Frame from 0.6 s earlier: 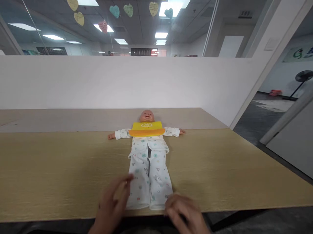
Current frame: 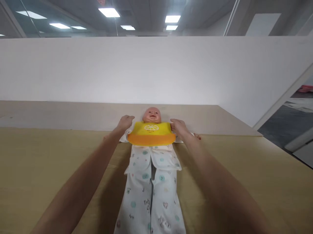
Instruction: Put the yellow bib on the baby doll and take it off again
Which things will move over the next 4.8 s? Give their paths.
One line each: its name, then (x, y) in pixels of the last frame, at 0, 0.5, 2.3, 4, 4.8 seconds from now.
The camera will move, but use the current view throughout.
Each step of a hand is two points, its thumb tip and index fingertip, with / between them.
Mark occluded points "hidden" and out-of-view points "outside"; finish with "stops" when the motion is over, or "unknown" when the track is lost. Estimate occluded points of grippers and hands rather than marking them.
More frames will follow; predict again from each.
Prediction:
yellow bib with orange pocket: (152, 133) (152, 133) outside outside outside
baby doll in white pajamas: (152, 156) (152, 156) (159, 187) (154, 190) (155, 192)
left hand: (135, 118)/(134, 120) (142, 114)/(146, 119) (142, 181)/(144, 160) (146, 188)/(146, 179) (146, 186)/(149, 182)
right hand: (170, 121)/(169, 121) (164, 117)/(160, 120) unknown

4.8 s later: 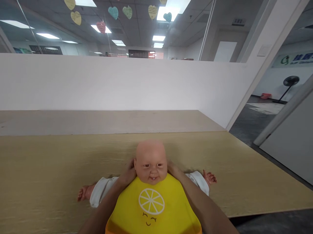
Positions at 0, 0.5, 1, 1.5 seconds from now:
left hand: (145, 163)/(146, 163) (136, 159)/(138, 151) (135, 165)/(140, 155) (134, 165)/(138, 156)

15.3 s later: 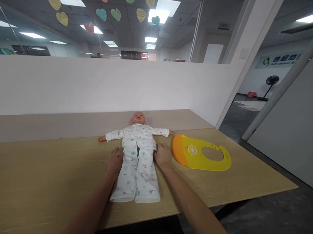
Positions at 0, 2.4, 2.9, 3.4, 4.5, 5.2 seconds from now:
yellow bib with orange pocket: (197, 153) (193, 151) (185, 215) (136, 158) (137, 134) (137, 136)
baby doll in white pajamas: (138, 144) (135, 128) stops
right hand: (157, 150)/(157, 147) (207, 151)/(208, 148) (208, 170)/(196, 161) (162, 126)/(154, 112) (146, 115)/(148, 118) (146, 118)/(145, 119)

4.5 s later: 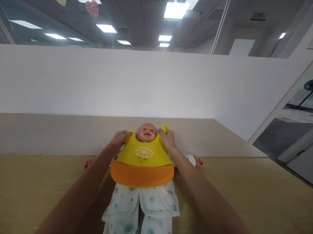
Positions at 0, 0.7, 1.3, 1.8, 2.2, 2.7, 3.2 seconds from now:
yellow bib with orange pocket: (143, 159) (144, 163) (144, 166) (144, 167) (144, 168) (145, 168) (147, 169)
baby doll in white pajamas: (142, 195) (142, 195) (143, 130) (143, 130) (143, 130) (142, 129) (140, 129)
left hand: (134, 135)/(132, 135) (135, 136)/(140, 134) (136, 137)/(138, 135) unknown
right hand: (159, 130)/(161, 135) (158, 133)/(157, 134) (150, 136)/(150, 136) stops

